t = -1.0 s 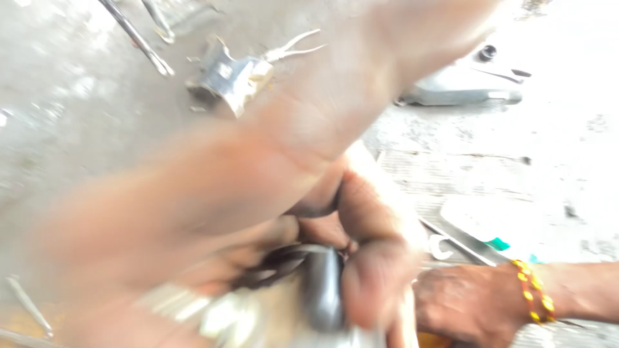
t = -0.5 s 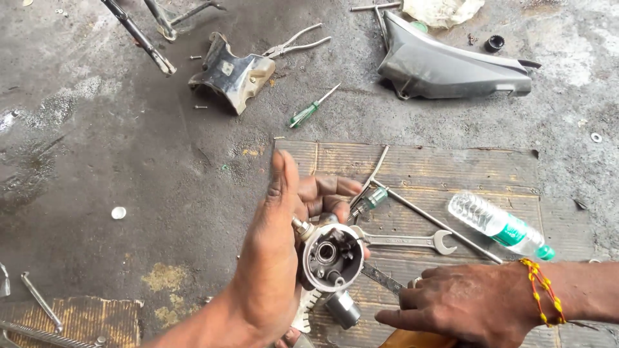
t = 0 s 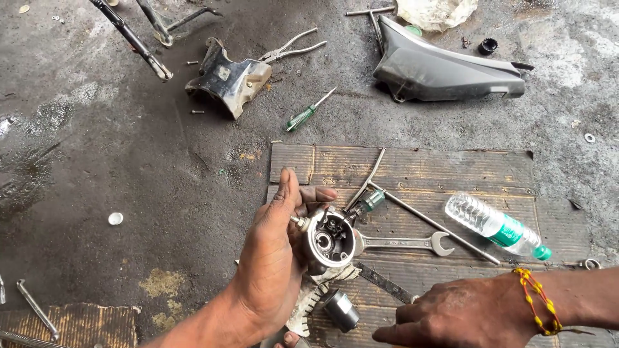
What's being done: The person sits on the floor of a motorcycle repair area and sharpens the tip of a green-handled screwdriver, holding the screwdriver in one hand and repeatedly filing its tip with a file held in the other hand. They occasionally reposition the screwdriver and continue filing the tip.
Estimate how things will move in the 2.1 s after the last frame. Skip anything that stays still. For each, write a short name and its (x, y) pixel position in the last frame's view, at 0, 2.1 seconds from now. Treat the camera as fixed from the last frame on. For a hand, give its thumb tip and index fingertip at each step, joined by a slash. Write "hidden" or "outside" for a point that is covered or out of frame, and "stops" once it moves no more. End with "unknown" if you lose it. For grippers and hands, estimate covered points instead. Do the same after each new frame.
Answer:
round silver motor housing: (330, 239) (356, 231)
left hand: (282, 174)/(331, 199) (286, 212)/(336, 204)
right hand: outside/(380, 333) (389, 241)/(378, 238)

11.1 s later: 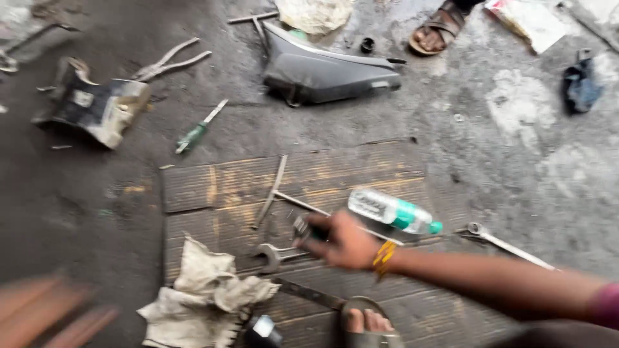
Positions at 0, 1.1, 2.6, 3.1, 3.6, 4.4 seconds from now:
green armature with splined metal shaft (screwdriver-like): (308, 230) (271, 230) (275, 246) (288, 259) (290, 259) (304, 254)
flat dark metal file blade: (308, 293) (312, 283) (317, 288) (340, 236) (345, 226) (343, 232)
left hand: (138, 290)/(129, 250) (278, 234)/(278, 244) (283, 252)/(282, 251) (295, 267)/(282, 262) (306, 267)/(289, 282) (296, 268)/(290, 242)
right hand: (300, 248)/(305, 234) (330, 294)/(319, 273) (323, 294)/(320, 280) (339, 237)/(335, 231) (341, 234)/(344, 226) (326, 250)/(322, 237)

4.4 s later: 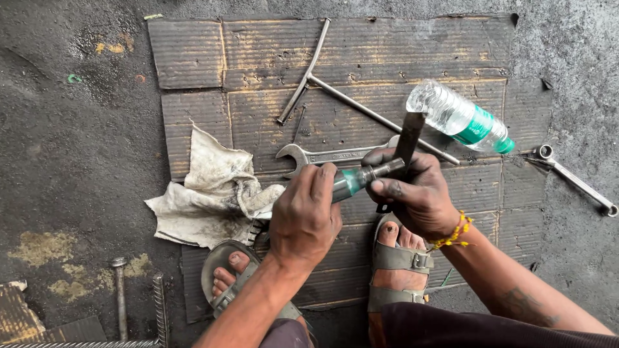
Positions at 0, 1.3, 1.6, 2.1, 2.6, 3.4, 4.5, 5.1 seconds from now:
green armature with splined metal shaft (screwdriver-like): (346, 184) (335, 187) (336, 189) (339, 189) (342, 190) (338, 192) stops
flat dark metal file blade: (403, 157) (372, 173) (368, 177) (376, 175) (378, 180) (378, 183) (378, 185) (378, 188)
left hand: (331, 198)/(330, 165) (360, 186)/(350, 211) (362, 188)/(350, 209) (364, 192)/(349, 206) (367, 195)/(355, 205) (363, 197)/(357, 204) (349, 192)/(348, 199) (346, 191)/(348, 202)
right hand: (378, 181)/(372, 160) (375, 184)/(374, 172) (371, 185)/(372, 169) (371, 186)/(378, 175) (375, 185)/(383, 177) (373, 188)/(381, 180) (375, 193)/(383, 183) (375, 193)/(384, 187)

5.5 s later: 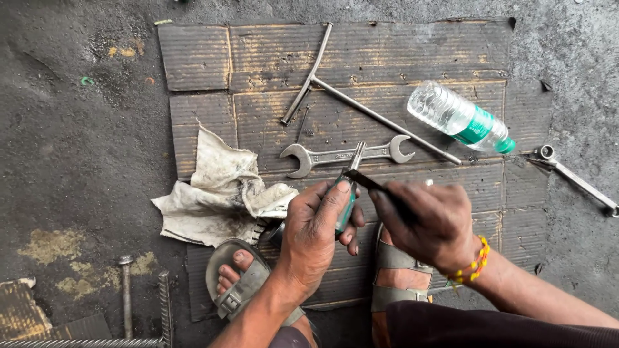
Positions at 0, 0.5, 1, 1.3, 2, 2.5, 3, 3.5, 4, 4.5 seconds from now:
left hand: (343, 186)/(357, 201) (339, 185)/(359, 205) (347, 189)/(358, 205) (347, 190)/(356, 208) (361, 211)/(357, 222) (358, 206)/(352, 226) (360, 205)/(353, 225) (359, 206)/(350, 228) (355, 206)/(353, 223) (351, 205)/(355, 224)
right hand: (380, 194)/(389, 188) (379, 197)/(388, 190) (379, 198)/(389, 191) (379, 199)/(388, 189) (381, 197)/(391, 189) (378, 200)/(388, 191) (379, 200)/(388, 192) (379, 203)/(386, 194) stops

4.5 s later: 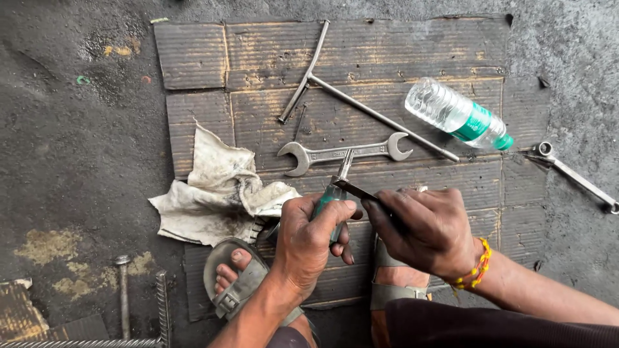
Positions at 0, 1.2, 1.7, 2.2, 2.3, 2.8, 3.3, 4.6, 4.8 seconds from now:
green armature with splined metal shaft (screwdriver-like): (331, 201) (338, 205) (337, 205) (335, 205) (334, 206) (333, 209) stops
left hand: (347, 205)/(352, 224) (345, 204)/(359, 231) (346, 205)/(359, 230) (349, 206)/(357, 228) (356, 211)/(352, 231) (355, 225)/(342, 236) (348, 223)/(359, 242) (374, 232)/(363, 227) (373, 235)/(360, 227)

